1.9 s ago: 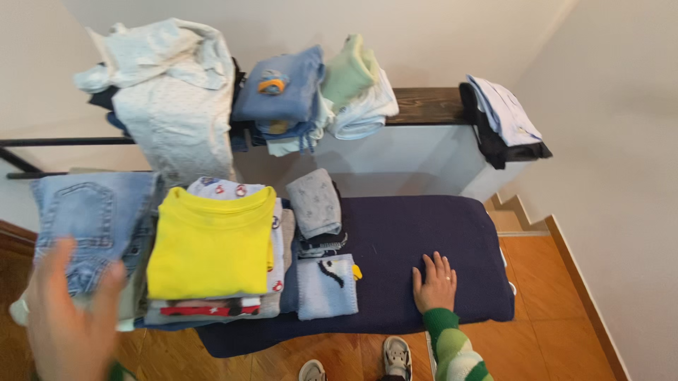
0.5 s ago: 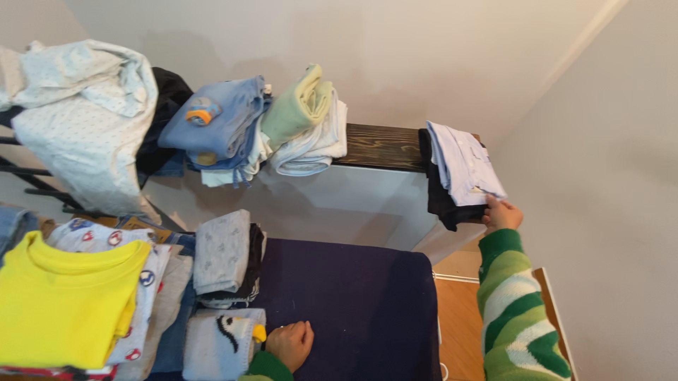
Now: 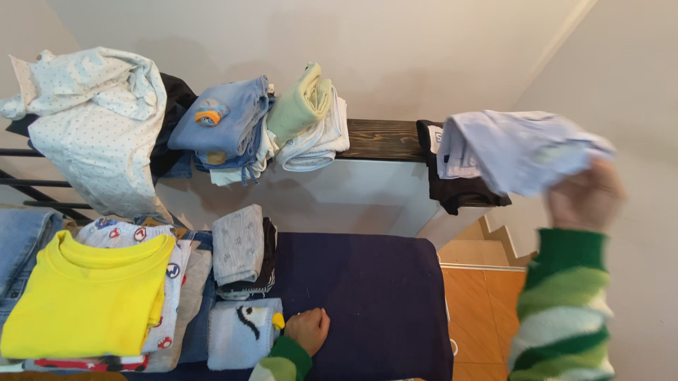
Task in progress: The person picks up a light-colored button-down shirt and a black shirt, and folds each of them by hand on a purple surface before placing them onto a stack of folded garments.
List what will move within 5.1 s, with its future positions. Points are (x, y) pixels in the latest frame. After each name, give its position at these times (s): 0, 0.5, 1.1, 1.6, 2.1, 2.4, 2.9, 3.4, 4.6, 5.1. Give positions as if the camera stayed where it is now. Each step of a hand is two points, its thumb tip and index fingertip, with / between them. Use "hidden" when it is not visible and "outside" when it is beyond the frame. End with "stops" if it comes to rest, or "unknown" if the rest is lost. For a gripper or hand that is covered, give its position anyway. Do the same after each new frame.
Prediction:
light blue button-down shirt: (519, 150) (560, 299) (372, 300) (355, 307) (365, 324) (370, 328) (373, 310) (372, 306) (375, 313) (379, 319)
left hand: (325, 311)/(317, 325) (325, 309)/(318, 320) (327, 308)/(312, 320) (288, 315)/(288, 318) (315, 330)/(300, 310) (345, 323)/(352, 330) (328, 293)/(314, 275) (322, 351)/(305, 329) (290, 369)/outside (298, 377)/outside
right hand: (585, 159)/(578, 138) (468, 215)/(461, 215) (414, 334)/(438, 294) (438, 296)/(441, 299) (439, 325)/(448, 311) (430, 326)/(442, 309) (450, 301)/(454, 284) (432, 310)/(448, 298) (460, 363)/(467, 347) (467, 379)/(473, 367)

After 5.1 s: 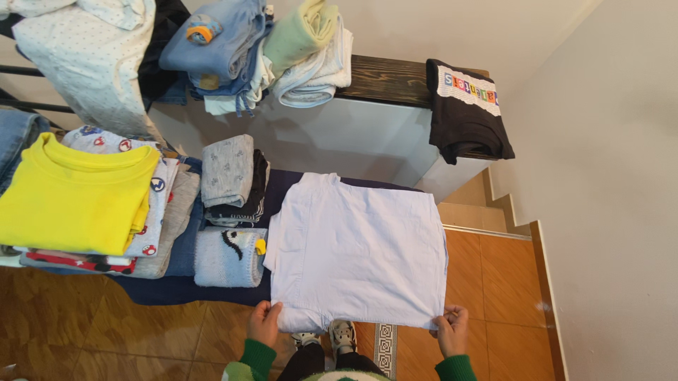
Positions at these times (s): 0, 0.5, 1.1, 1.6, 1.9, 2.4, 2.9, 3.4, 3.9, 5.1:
light blue button-down shirt: (357, 253) (355, 250) (353, 244) (354, 231) (355, 226) (355, 229) (355, 229) (345, 234) (345, 230) (348, 229)
left hand: (280, 302)/(273, 317) (275, 296)/(271, 312) (277, 319)/(281, 319) (282, 257)/(276, 252) (278, 258)/(276, 259) (348, 267)/(343, 246) (305, 257)/(284, 232) stops
right hand: (438, 318)/(446, 309) (439, 304)/(448, 301) (436, 295)/(435, 287) (440, 269)/(439, 266) (438, 257)/(445, 261) (360, 274)/(361, 259) (405, 261)/(422, 245) (339, 188)/(351, 182) (334, 157)/(340, 150) (413, 217)/(420, 219)

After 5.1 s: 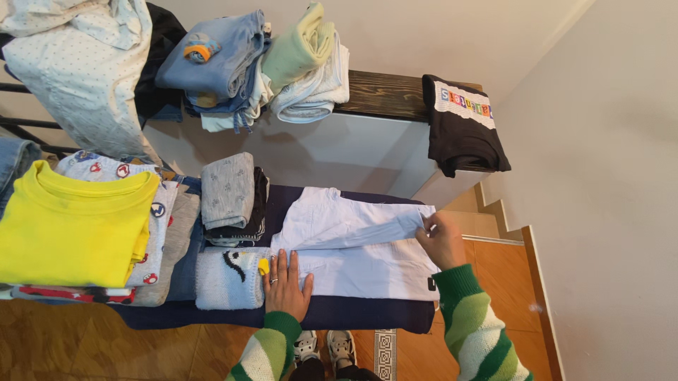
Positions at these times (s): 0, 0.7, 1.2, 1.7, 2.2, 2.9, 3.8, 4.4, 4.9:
left hand: (311, 276)/(293, 252) (311, 275)/(293, 251) (312, 275)/(294, 251) (310, 277)/(298, 261) (323, 267)/(328, 262) (336, 282)/(343, 277) (345, 291)/(349, 284) (362, 281)/(344, 245) (320, 292)/(312, 260)
right hand: (420, 232)/(428, 234) (411, 238)/(409, 238) (404, 237)/(397, 240) (409, 250)/(417, 249) (425, 256)/(431, 261) (423, 271)/(429, 263) (384, 291)/(385, 281) (380, 272)/(395, 243) (431, 270)/(457, 266)

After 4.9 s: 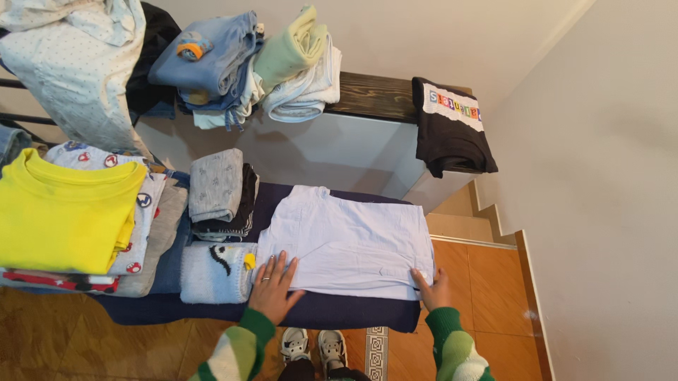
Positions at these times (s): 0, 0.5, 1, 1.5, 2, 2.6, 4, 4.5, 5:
light blue button-down shirt: (345, 243) (348, 256) (345, 260) (342, 258) (344, 260) (344, 263) (343, 282) (349, 277) (342, 278)
left hand: (304, 291)/(296, 259) (273, 293)/(276, 274) (339, 268)/(316, 237) (336, 268)/(312, 237) (335, 269)/(313, 237) (306, 207)/(283, 194) (258, 307)/(263, 307) (273, 234)/(268, 236) (306, 318)/(288, 306)
right hand: (414, 271)/(441, 268) (431, 288)/(444, 275) (368, 244)/(370, 228) (373, 212)/(373, 212) (379, 223)/(375, 208) (393, 223)/(409, 216) (432, 282)/(426, 280) (381, 274)/(391, 253) (385, 270)/(403, 251)

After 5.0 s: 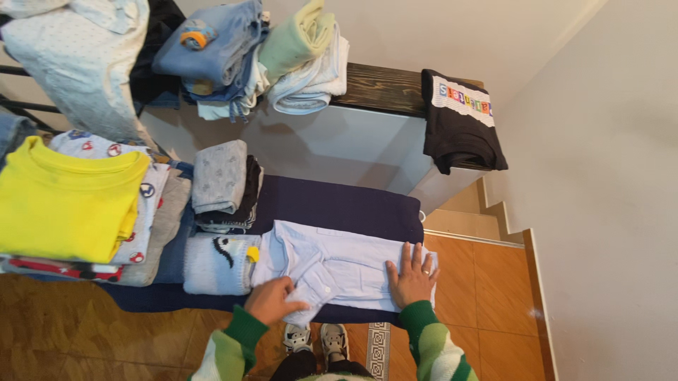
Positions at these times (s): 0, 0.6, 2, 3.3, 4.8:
light blue button-down shirt: (345, 269) (347, 273) (349, 269) (344, 271) (311, 267)
left hand: (308, 308)/(291, 296) (303, 322)/(299, 280) (296, 261)/(298, 258) (345, 273)/(331, 243) (336, 283)/(327, 261)
right hand: (389, 263)/(407, 243) (360, 312)/(358, 294) (391, 288)/(399, 279) (417, 264)/(434, 250) (357, 270)/(355, 248)

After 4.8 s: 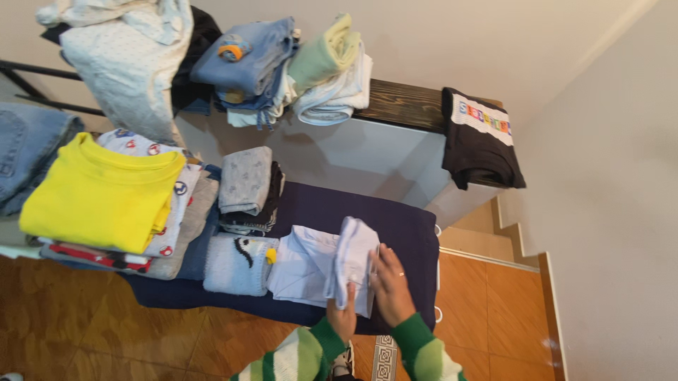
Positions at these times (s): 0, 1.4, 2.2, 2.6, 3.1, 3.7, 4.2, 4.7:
light blue button-down shirt: (328, 268) (331, 268) (351, 246) (342, 265) (348, 265) (118, 149) (101, 186) (108, 183)
left hand: (353, 285)/(344, 263) (328, 269)/(310, 244) (298, 235)/(344, 241) (305, 277)/(319, 272) (341, 285)/(334, 276) (72, 207)/(61, 182) (94, 204)/(27, 168) (121, 218)/(69, 187)
right hand: (373, 274)/(373, 252) (350, 282)/(371, 260) (367, 297)/(344, 289) (369, 315)/(362, 308) (405, 277)/(395, 282) (394, 273)/(386, 282) (398, 277)/(390, 284) (396, 278)/(390, 283)

